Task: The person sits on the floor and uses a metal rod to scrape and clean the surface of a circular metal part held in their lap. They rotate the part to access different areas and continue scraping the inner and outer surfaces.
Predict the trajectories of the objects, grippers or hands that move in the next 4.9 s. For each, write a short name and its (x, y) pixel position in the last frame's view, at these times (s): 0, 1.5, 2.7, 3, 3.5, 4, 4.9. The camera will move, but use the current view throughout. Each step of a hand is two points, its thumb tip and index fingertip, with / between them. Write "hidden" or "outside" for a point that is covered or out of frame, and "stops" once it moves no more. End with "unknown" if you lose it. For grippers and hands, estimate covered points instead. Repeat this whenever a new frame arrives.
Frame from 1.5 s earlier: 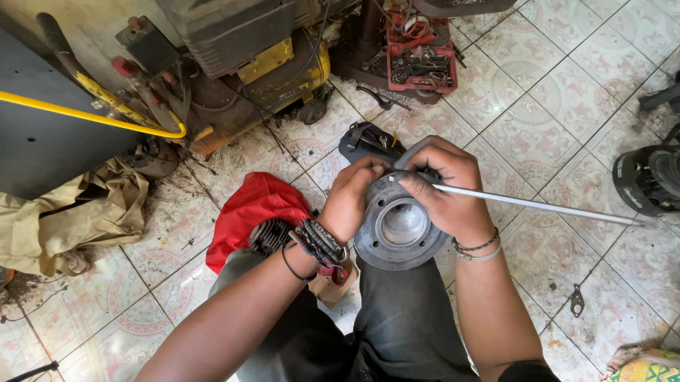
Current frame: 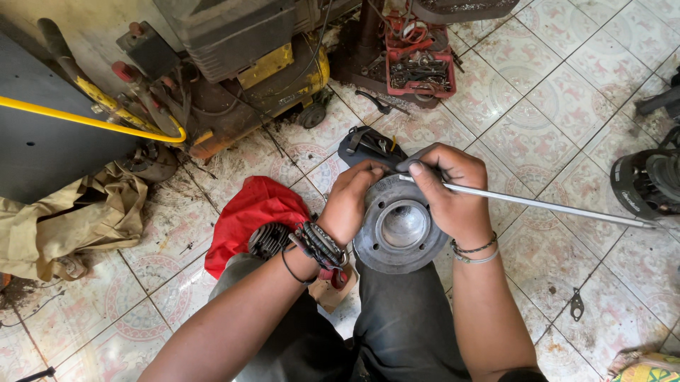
long thin metal rod: (528, 202) (533, 204) (532, 202) (530, 203) (530, 201) (542, 201) (524, 217)

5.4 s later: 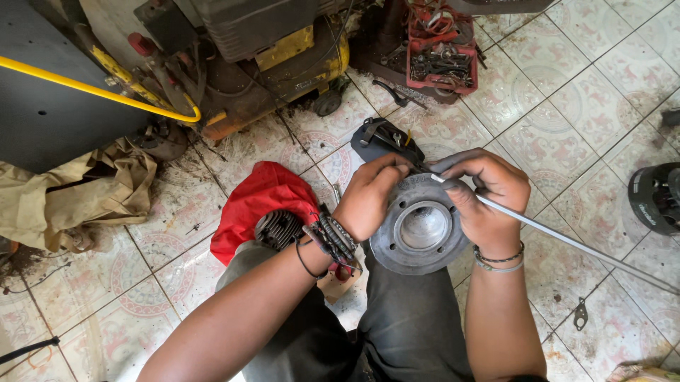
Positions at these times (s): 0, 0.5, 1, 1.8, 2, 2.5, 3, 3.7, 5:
long thin metal rod: (556, 235) (557, 232) (556, 233) (550, 238) (556, 233) (553, 237) (559, 228) (571, 231) (561, 233)
right hand: (441, 176)/(446, 177) (434, 173)/(442, 173) (443, 165)/(445, 170) (441, 175)/(440, 175) (445, 167)/(441, 172) (441, 169)/(440, 172) (450, 171)/(444, 175) (453, 169)/(447, 179) (444, 163)/(444, 174)

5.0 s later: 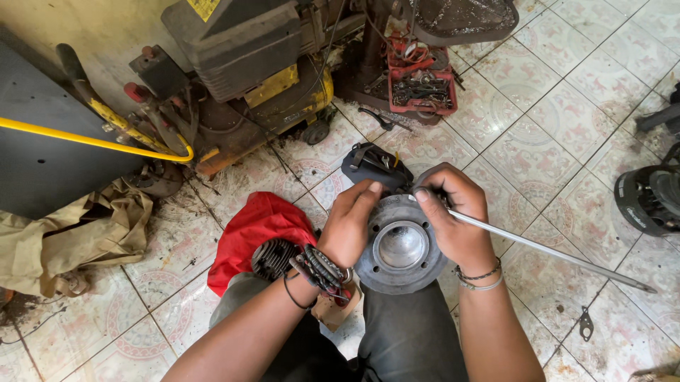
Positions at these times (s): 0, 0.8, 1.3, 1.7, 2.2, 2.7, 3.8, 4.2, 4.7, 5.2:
long thin metal rod: (532, 244) (540, 246) (537, 262) (518, 276) (530, 274) (541, 267) (531, 258) (528, 256) (529, 248) (526, 260)
right hand: (419, 186)/(421, 195) (428, 189)/(425, 196) (448, 193)/(441, 198) (446, 199)/(438, 203) (441, 195)/(436, 208) (447, 190)/(441, 208) (430, 193)/(433, 196) stops

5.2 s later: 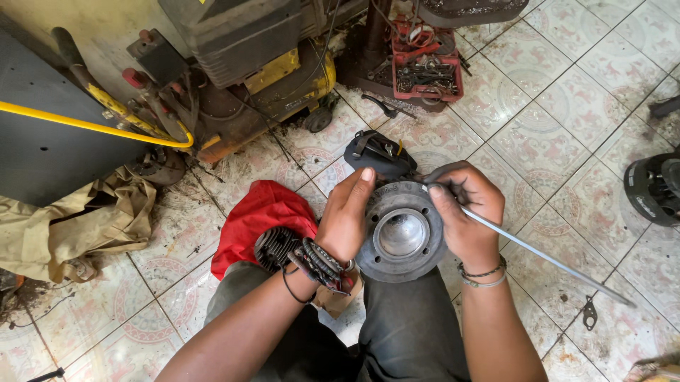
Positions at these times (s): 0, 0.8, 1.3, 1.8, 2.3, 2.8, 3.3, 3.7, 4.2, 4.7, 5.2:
long thin metal rod: (529, 247) (534, 236) (542, 240) (551, 247) (551, 245) (547, 238) (533, 236) (531, 229) (531, 224) (531, 222) (539, 228)
left hand: (371, 168)/(392, 184) (370, 168)/(393, 182) (375, 180)/(390, 184) (376, 180)/(389, 186) (375, 181)/(388, 188) (373, 181)/(387, 187) (377, 181)/(392, 188) (377, 179)/(389, 187) (376, 181)/(388, 190) (375, 180)/(387, 189) (371, 179)/(385, 188)
right hand: (432, 181)/(434, 183) (441, 177)/(438, 182) (432, 183)/(435, 193) (443, 175)/(442, 195) (436, 177)/(436, 195) (435, 177)/(433, 189) stops

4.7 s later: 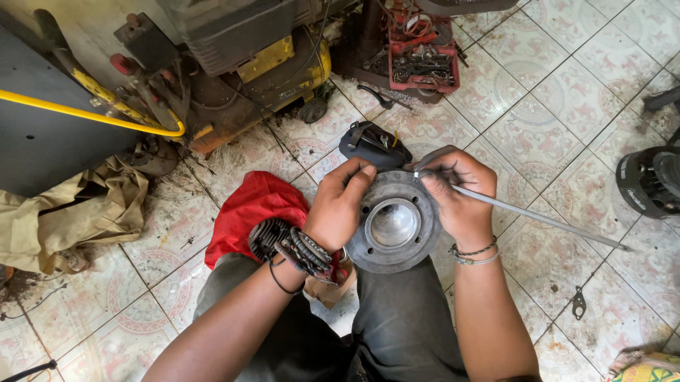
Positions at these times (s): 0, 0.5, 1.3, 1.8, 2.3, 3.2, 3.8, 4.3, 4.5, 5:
round grey metal cylinder head: (392, 222) (390, 222) (391, 223) (391, 222) (389, 221) (379, 230) stops
long thin metal rod: (523, 211) (530, 217) (528, 217) (530, 227) (515, 227) (508, 235) (526, 224) (525, 222) (528, 224) (531, 220)
left hand: (368, 169)/(381, 179) (364, 169)/(378, 177) (366, 171)/(378, 180) (364, 170)/(376, 179) (361, 169)/(375, 176) (357, 167)/(375, 184) (361, 168)/(375, 185) (360, 171)/(370, 186) stops
right hand: (420, 173)/(424, 173) (426, 173)/(427, 177) (422, 171)/(422, 173) (430, 172)/(429, 174) (432, 176)/(430, 172) (407, 173)/(407, 187) (409, 167)/(412, 185) (409, 167)/(410, 189) (410, 163)/(411, 181) (405, 167)/(408, 188)

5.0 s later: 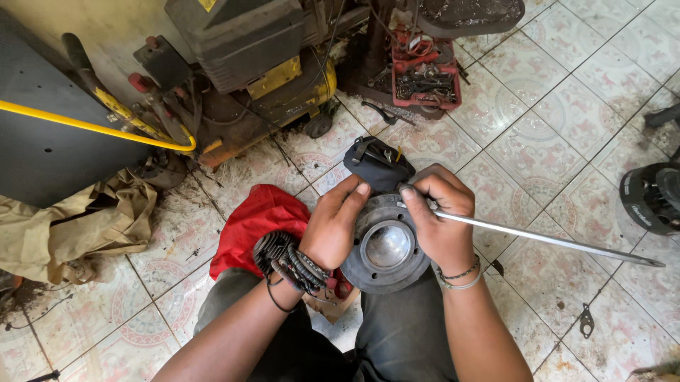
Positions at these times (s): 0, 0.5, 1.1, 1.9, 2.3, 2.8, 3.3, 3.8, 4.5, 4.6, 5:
long thin metal rod: (531, 235) (523, 249) (507, 250) (511, 248) (503, 237) (505, 238) (519, 232) (519, 215) (515, 233) (514, 217) (509, 238)
right hand: (408, 182)/(411, 202) (411, 184)/(414, 199) (413, 195)/(416, 196) (404, 197)/(415, 202) (431, 195)/(422, 198) (415, 190)/(419, 195) (407, 187)/(413, 200) (407, 180)/(412, 194) (398, 185)/(405, 195) stops

